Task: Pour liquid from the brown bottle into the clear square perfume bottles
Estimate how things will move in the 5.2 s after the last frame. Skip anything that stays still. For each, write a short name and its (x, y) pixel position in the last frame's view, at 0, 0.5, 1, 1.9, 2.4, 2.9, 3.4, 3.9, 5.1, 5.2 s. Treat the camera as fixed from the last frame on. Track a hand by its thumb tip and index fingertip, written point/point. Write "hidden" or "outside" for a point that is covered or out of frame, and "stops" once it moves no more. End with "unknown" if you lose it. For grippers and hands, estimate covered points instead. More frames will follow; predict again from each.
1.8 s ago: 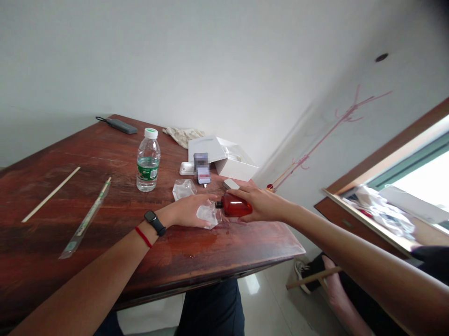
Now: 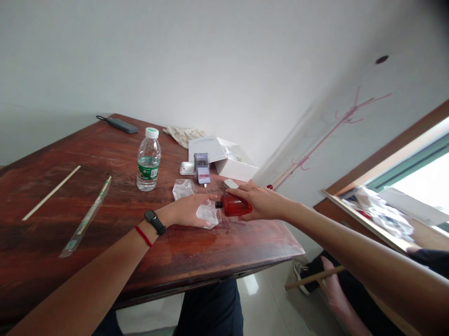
right hand: (240, 218)/(225, 193) (240, 219)/(225, 193) (240, 218)/(225, 192) (239, 217)/(225, 192) (240, 216)/(224, 191) (238, 215)/(223, 190) (238, 213)/(222, 190) (238, 212)/(221, 190) (238, 206)/(221, 190) (238, 207)/(220, 190)

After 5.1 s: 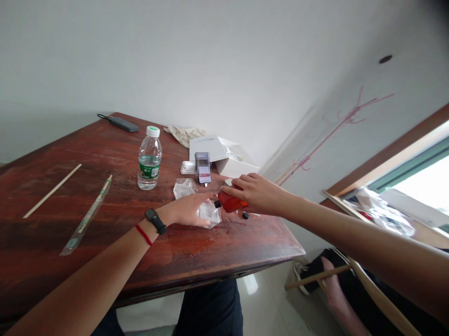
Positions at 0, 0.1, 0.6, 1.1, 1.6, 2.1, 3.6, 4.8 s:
brown bottle: (232, 200) (231, 200) (234, 203) (233, 205) (235, 201) (224, 186) (218, 189) (218, 190)
left hand: (211, 227)/(224, 195) (211, 227)/(224, 196) (209, 226)/(219, 197) (210, 225)/(219, 196) (210, 225)/(220, 191) (208, 225)/(218, 195) (209, 228)/(219, 200) (216, 210)/(216, 194)
right hand: (239, 206)/(222, 190) (239, 207)/(221, 190) (235, 216)/(225, 192) (238, 221)/(225, 193) (232, 217)/(230, 189) (224, 185)/(226, 175) (214, 198)/(223, 176) (218, 201)/(223, 176)

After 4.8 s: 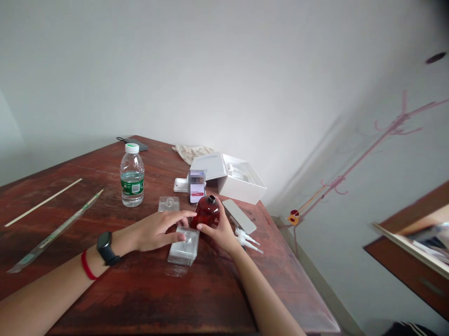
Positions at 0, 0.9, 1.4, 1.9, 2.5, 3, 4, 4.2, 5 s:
left hand: (188, 238)/(197, 218) (150, 187)/(151, 211) (157, 187)/(156, 213) (172, 199)/(161, 222) (179, 207)/(167, 227) (181, 209)/(167, 228) (187, 218)/(170, 231) (187, 218)/(170, 231) (187, 211)/(184, 234)
right hand: (199, 226)/(215, 197) (237, 205)/(224, 198) (231, 203)/(224, 216) (224, 204)/(224, 223) (226, 203)/(223, 217) stops

